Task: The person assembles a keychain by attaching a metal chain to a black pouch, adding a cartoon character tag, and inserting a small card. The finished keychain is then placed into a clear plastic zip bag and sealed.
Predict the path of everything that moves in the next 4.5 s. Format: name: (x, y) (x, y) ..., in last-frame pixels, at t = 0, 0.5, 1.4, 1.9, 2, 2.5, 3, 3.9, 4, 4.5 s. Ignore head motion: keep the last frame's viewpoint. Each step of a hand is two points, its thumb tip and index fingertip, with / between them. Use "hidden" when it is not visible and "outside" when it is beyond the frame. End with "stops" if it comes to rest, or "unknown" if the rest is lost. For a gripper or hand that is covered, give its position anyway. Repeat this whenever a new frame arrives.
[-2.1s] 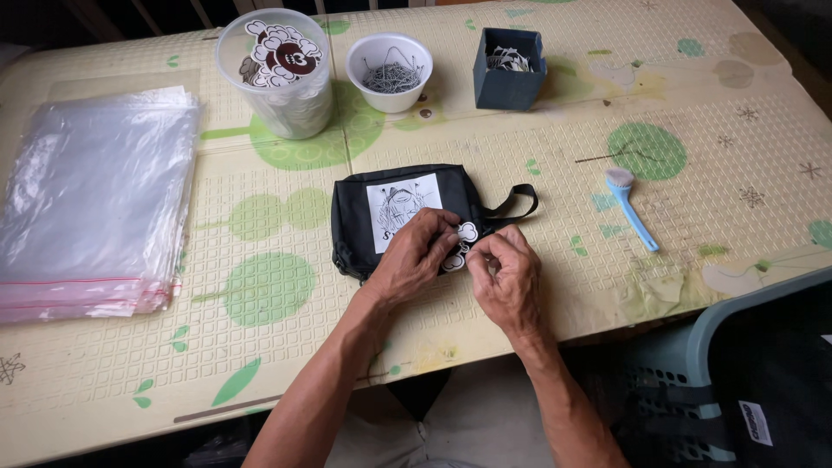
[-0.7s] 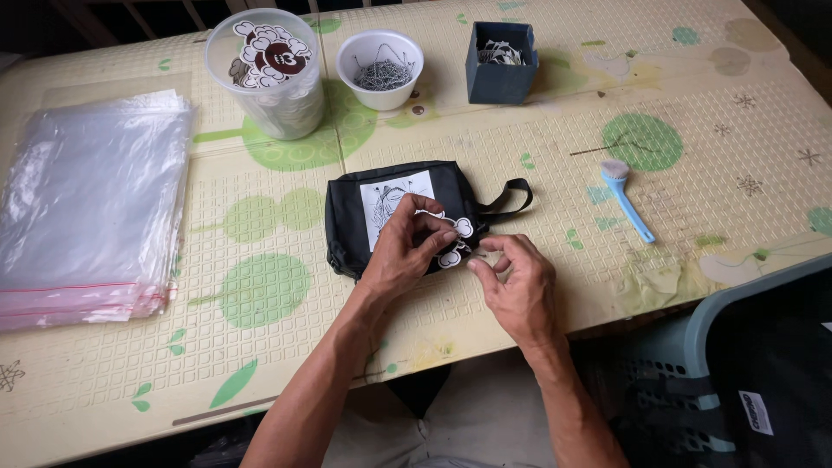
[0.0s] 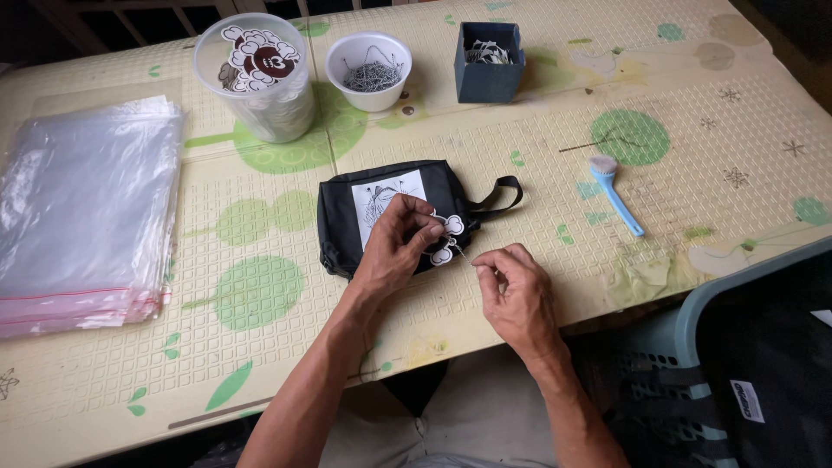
thin grey tag string: (464, 255) (463, 246) (442, 224) (452, 231) (452, 231) (457, 231) (445, 241) stops
right hand: (482, 266)/(476, 265) (479, 241)/(471, 240) (442, 222)/(443, 227) (457, 226)/(457, 219) (456, 234)/(457, 226) (470, 235)/(461, 226) (453, 248)/(442, 247) (447, 241)/(440, 253) (448, 240)/(441, 250) (452, 239)/(454, 239)

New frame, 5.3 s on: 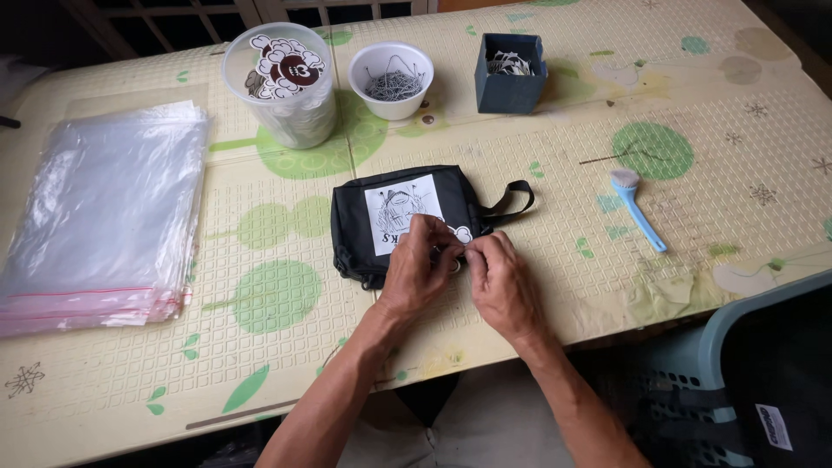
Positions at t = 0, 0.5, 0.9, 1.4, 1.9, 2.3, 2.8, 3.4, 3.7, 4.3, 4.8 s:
left hand: (458, 250)/(446, 233) (457, 257)/(451, 238) (461, 258)/(454, 240) (448, 256)/(448, 236) (453, 258)/(450, 248) (459, 254)/(452, 249) (453, 252)/(444, 249) (450, 257)/(439, 250) (449, 261)/(438, 252) (435, 241)/(421, 224) (374, 228)/(353, 223)
right hand: (472, 251)/(471, 250) (474, 247)/(468, 249) (474, 247)/(468, 249) (477, 252)/(475, 249) (474, 253)/(472, 258) (475, 253)/(475, 257) (474, 254)/(473, 257) (473, 261)/(473, 265) (471, 264)/(473, 268) (459, 262)/(462, 242) (497, 155)/(496, 158)

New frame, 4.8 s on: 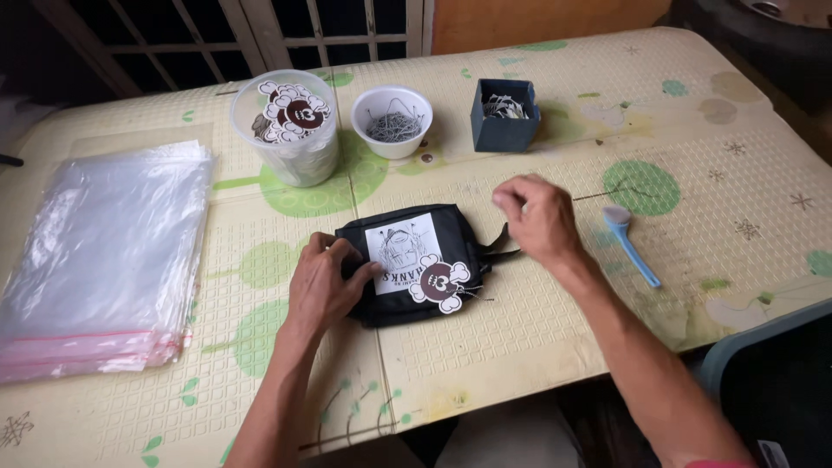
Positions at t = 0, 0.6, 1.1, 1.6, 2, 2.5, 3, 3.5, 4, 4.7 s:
small NAWRI label: hidden hidden (499, 89) (403, 199) (374, 228) (372, 236) (369, 252) (369, 247) (368, 243) (371, 252)
left hand: (376, 267)/(355, 261) (365, 244)/(349, 261) (362, 245)/(346, 261) (360, 241)/(349, 232) (371, 249)/(359, 241) (379, 257)/(363, 243) (358, 243)/(355, 225) (346, 243)/(349, 234) (345, 247)/(346, 239) (354, 252)/(356, 238)
right hand: (495, 196)/(494, 198) (500, 96)/(496, 94) (500, 80)/(504, 74) (408, 193)/(407, 175) (379, 225)/(375, 210) (372, 242)/(364, 228) (376, 263)/(359, 235) (386, 246)/(381, 234) (375, 245)/(374, 232) (379, 256)/(374, 242)

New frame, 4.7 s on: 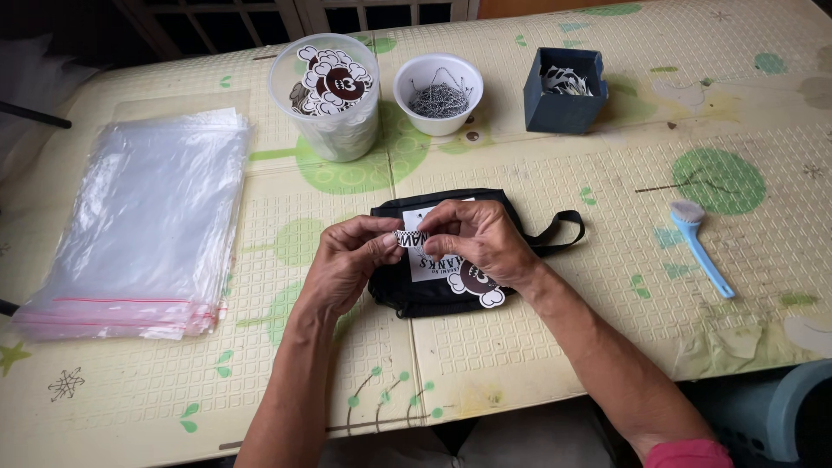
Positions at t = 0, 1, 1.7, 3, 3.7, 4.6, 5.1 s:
small NAWRI label: (413, 239) (416, 231) (431, 240) (455, 277) stops
clear plastic bag with red strip: (146, 221) (146, 221) (146, 221) (146, 221) (147, 226) (151, 247) (258, 277)
left hand: (395, 238)/(397, 222) (415, 243)/(402, 225) (420, 250)/(409, 241) (375, 225)/(374, 210) (125, 284)/(131, 252) (194, 278)/(211, 281) (383, 281)/(340, 269)
right hand: (422, 245)/(418, 230) (420, 234)/(423, 220) (440, 241)/(437, 231) (522, 255)/(520, 230) (528, 255)/(527, 235) (531, 255)/(533, 232) (550, 254)/(554, 233)

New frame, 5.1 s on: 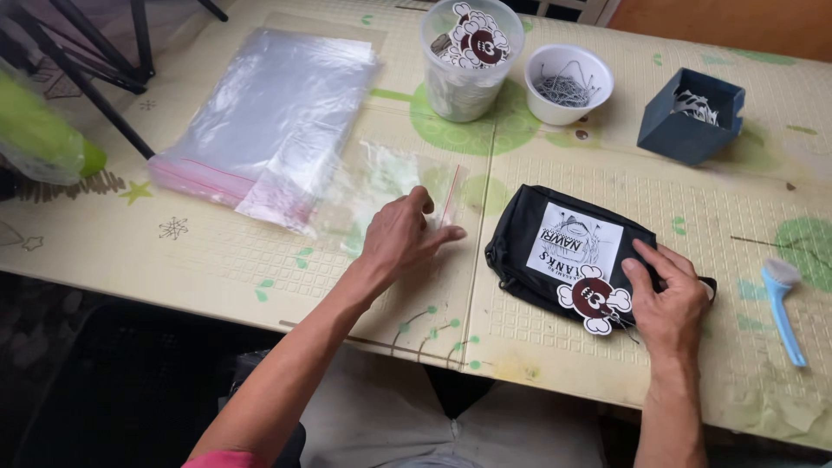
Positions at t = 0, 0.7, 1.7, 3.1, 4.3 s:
small NAWRI label: (563, 242) (563, 242) (563, 242) (563, 242) (546, 248)
clear plastic bag with red strip: (358, 192) (353, 194) (367, 190) (383, 191) (400, 193)
left hand: (466, 232)/(427, 211) (433, 222)/(433, 221) (445, 215)/(444, 221) (442, 209)/(438, 217) (461, 214)/(460, 224)
right hand: (630, 262)/(640, 244) (596, 236)/(600, 220) (462, 204)/(471, 193) (456, 259)/(470, 195) (499, 296)/(496, 282)

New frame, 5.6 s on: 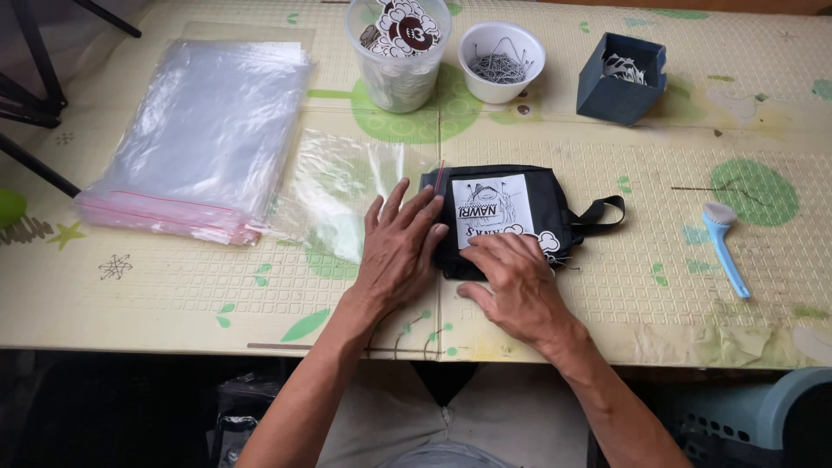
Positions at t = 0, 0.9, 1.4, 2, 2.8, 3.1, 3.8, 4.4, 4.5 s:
black zip pouch with strap: (497, 221) (481, 219) (481, 223) (475, 222) (467, 220) (466, 220) (471, 225) (448, 229) (448, 228)
skull and crossbones cartoon tag: (530, 252) (505, 249) (501, 261) (499, 260) (502, 244) (499, 252) (506, 249) (480, 247) (479, 246)
white illustrated thanks card: (493, 211) (479, 214) (476, 215) (473, 214) (467, 210) (466, 212) (474, 217) (446, 218) (446, 216)
small NAWRI label: (477, 211) (474, 214) (465, 213) (463, 211) (456, 208) (456, 209) (463, 215) (433, 217) (433, 215)
clear plastic bag with red strip: (351, 195) (353, 202) (352, 203) (349, 208) (347, 207) (347, 209) (359, 224) (352, 213) (351, 211)
left hand: (445, 227)/(441, 200) (455, 250)/(463, 198) (437, 219)/(425, 180) (436, 170)/(431, 152) (440, 157)/(438, 165) (440, 156)/(436, 164) (449, 168)/(454, 170) (460, 170)/(467, 173) (461, 169)/(468, 172)
right hand: (456, 287)/(463, 256) (439, 256)/(443, 252) (546, 229)/(557, 203) (519, 284)/(530, 211) (504, 261)/(526, 211) (497, 286)/(513, 220) (506, 275)/(513, 237) (466, 276)/(481, 235) (463, 278)/(480, 233)

